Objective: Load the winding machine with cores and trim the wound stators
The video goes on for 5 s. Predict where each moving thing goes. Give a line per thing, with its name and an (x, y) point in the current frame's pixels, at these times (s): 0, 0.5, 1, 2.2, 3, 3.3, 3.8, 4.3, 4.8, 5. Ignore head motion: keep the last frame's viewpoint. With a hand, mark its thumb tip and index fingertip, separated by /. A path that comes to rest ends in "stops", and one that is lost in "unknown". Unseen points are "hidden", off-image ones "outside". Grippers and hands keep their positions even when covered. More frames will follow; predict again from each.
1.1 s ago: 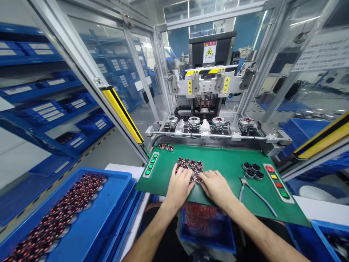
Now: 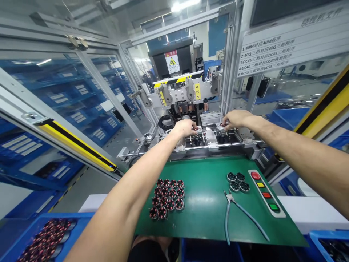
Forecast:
copper-wound stator: (195, 128) (194, 125) (198, 126) (184, 183) (174, 209) (171, 217) stops
copper-wound stator: (225, 123) (224, 121) (224, 119) (235, 257) (181, 218) stops
bare black stator core: (234, 186) (234, 186) (234, 186) (234, 186) (234, 186) (234, 186) (236, 187) (162, 149) (146, 132) (146, 132)
bare black stator core: (244, 187) (244, 187) (244, 187) (244, 187) (244, 187) (245, 187) (251, 192) (186, 150) (171, 127) (171, 127)
left hand: (196, 132)/(194, 128) (198, 131)/(197, 127) (201, 131)/(199, 127) (185, 185)/(182, 179) (185, 229)/(184, 220) (235, 198)/(233, 189) (238, 197)/(236, 181) (158, 160)/(158, 143) (147, 131)/(145, 130) (148, 134)/(147, 131)
right hand: (225, 129)/(225, 124) (225, 126)/(225, 125) (223, 122)/(226, 122) outside/(230, 261) (214, 215)/(213, 211) (247, 196)/(244, 186) (250, 199)/(257, 188) (180, 157)/(178, 146) (169, 132)/(167, 129) (170, 133)/(169, 131)

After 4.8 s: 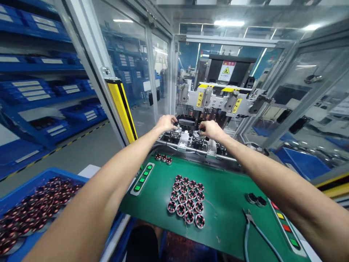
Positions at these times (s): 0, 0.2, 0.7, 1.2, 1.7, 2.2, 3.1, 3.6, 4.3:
bare black stator core: (202, 128) (201, 129) (200, 129) (199, 135) (201, 133) (201, 133) hidden hidden hidden
bare black stator core: (251, 198) (251, 198) (251, 198) (251, 195) (251, 192) (252, 169) (225, 133) (225, 133) (224, 137)
bare black stator core: (261, 202) (261, 202) (261, 202) (260, 199) (260, 197) (289, 180) (255, 139) (254, 138) hidden
left hand: (180, 124)/(177, 122) (179, 126)/(177, 124) (179, 126)/(177, 124) (179, 129)/(179, 125) (262, 204)/(257, 189) (264, 178)/(259, 169) (231, 137)/(228, 134) (226, 139)/(228, 135) (229, 139)/(226, 138)
right hand: (200, 132)/(199, 129) (199, 134)/(198, 131) (199, 135)/(198, 130) (203, 138)/(201, 133) (258, 201)/(252, 187) (289, 187)/(273, 176) (253, 144)/(249, 140) (253, 144)/(249, 140) (249, 152)/(250, 138)

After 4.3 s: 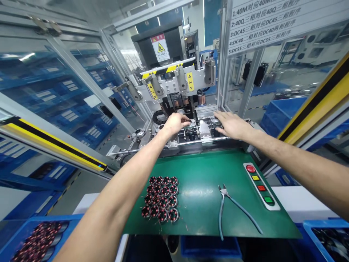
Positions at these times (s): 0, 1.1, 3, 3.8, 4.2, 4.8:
copper-wound stator: (173, 215) (173, 215) outside outside outside outside
blue-handled cutting pliers: (228, 201) (228, 201) outside outside outside outside
left hand: (191, 123)/(190, 122) (158, 145)/(156, 134) outside outside outside outside
right hand: (216, 127)/(213, 113) (208, 123)/(206, 109) outside outside outside outside

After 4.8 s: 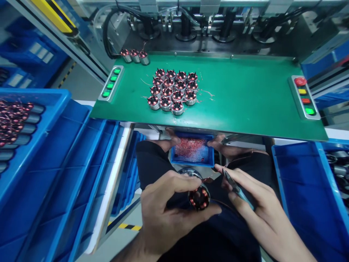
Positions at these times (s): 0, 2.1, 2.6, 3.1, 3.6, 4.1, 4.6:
copper-wound stator: (199, 197) outside hidden hidden hidden hidden hidden
copper-wound stator: (154, 102) (154, 102) (154, 102) (135, 132) (201, 198) (209, 203) (203, 210)
left hand: (222, 204)/(200, 188) outside (153, 120)/(136, 112) (154, 132)/(137, 119) (224, 205)/(214, 189) (244, 256)/(220, 198) (233, 240)/(209, 203)

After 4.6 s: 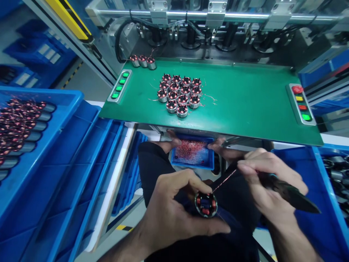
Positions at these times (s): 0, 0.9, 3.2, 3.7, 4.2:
copper-wound stator: (206, 204) (199, 195) hidden hidden hidden
copper-wound stator: (171, 106) (171, 106) (171, 106) (182, 173) (201, 191)
blue-handled cutting pliers: (286, 191) (236, 188) hidden (240, 187) (263, 169)
left hand: (233, 232)/(212, 198) (228, 210)/(202, 187) (171, 114)/(160, 108) (205, 173)/(186, 160) (224, 199)/(208, 181)
right hand: (235, 164)/(237, 171) (228, 188)/(214, 168) unknown

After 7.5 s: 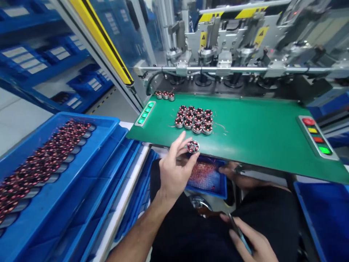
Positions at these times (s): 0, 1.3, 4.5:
copper-wound stator: (193, 147) (214, 216) hidden
copper-wound stator: (179, 122) (179, 122) (186, 173)
blue-handled cutting pliers: (238, 231) (284, 223) (248, 213)
left hand: (198, 153)/(183, 132) (239, 240)/(219, 208) (194, 168)/(183, 153)
right hand: (227, 233)/(219, 219) (256, 212)/(246, 204) (233, 214)/(224, 205)

